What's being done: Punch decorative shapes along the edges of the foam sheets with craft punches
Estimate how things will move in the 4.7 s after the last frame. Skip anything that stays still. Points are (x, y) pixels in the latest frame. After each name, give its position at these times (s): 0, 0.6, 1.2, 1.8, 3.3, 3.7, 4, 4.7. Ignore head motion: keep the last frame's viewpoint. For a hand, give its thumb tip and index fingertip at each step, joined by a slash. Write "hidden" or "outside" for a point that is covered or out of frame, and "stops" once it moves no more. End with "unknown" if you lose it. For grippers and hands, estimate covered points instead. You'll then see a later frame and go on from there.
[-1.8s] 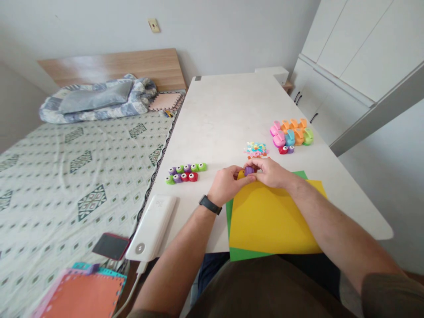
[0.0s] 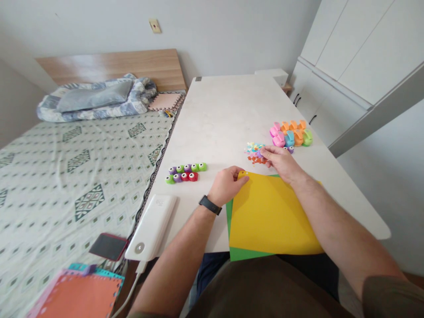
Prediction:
purple craft punch: (260, 154) (302, 142) (299, 149) (299, 149) (297, 149) (297, 149) hidden hidden
right hand: (261, 150)/(259, 154) (298, 145)/(300, 140) (297, 151)/(297, 147) (296, 153)/(299, 145) (298, 151)/(297, 146) (295, 150)/(295, 142) (283, 152)/(283, 146) (279, 147)/(279, 140)

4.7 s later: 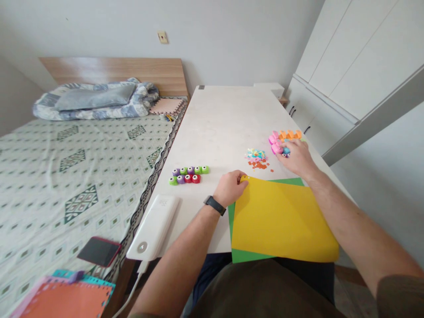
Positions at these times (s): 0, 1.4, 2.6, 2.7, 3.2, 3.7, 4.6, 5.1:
green craft punch: (205, 170) (233, 155) (253, 171) stops
yellow foam sheet: (280, 221) (277, 220) (273, 215) stops
right hand: (278, 154)/(278, 147) (235, 156)/(236, 153) (254, 176)/(249, 165) (254, 178)/(249, 168) (253, 178)/(247, 169) (253, 178)/(246, 169) (254, 177)/(248, 170) (252, 178)/(249, 172)

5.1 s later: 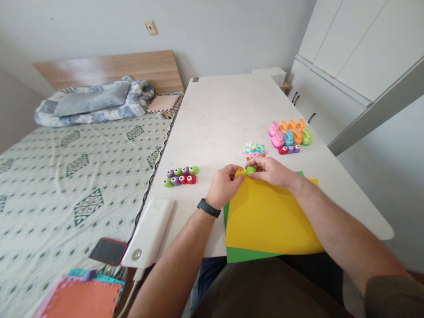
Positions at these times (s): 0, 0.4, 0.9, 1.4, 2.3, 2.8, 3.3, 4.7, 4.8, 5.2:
green craft punch: (250, 170) (250, 171) (249, 173) (249, 173) (250, 167) (252, 160) (259, 156) (260, 155) (263, 152) (297, 138)
left hand: (245, 175)/(244, 172) (245, 174)/(244, 171) (256, 179)/(246, 174) (255, 180)/(246, 175) (251, 179)/(245, 173) (246, 178)/(245, 174) stops
right hand: (249, 177)/(245, 170) (248, 178)/(245, 171) (252, 179)/(244, 172) (252, 180)/(245, 173) (249, 173)/(246, 168) (255, 155)/(252, 162) (259, 150)/(259, 156) (261, 150)/(260, 155) (263, 149)/(261, 150) (295, 142)/(299, 135)

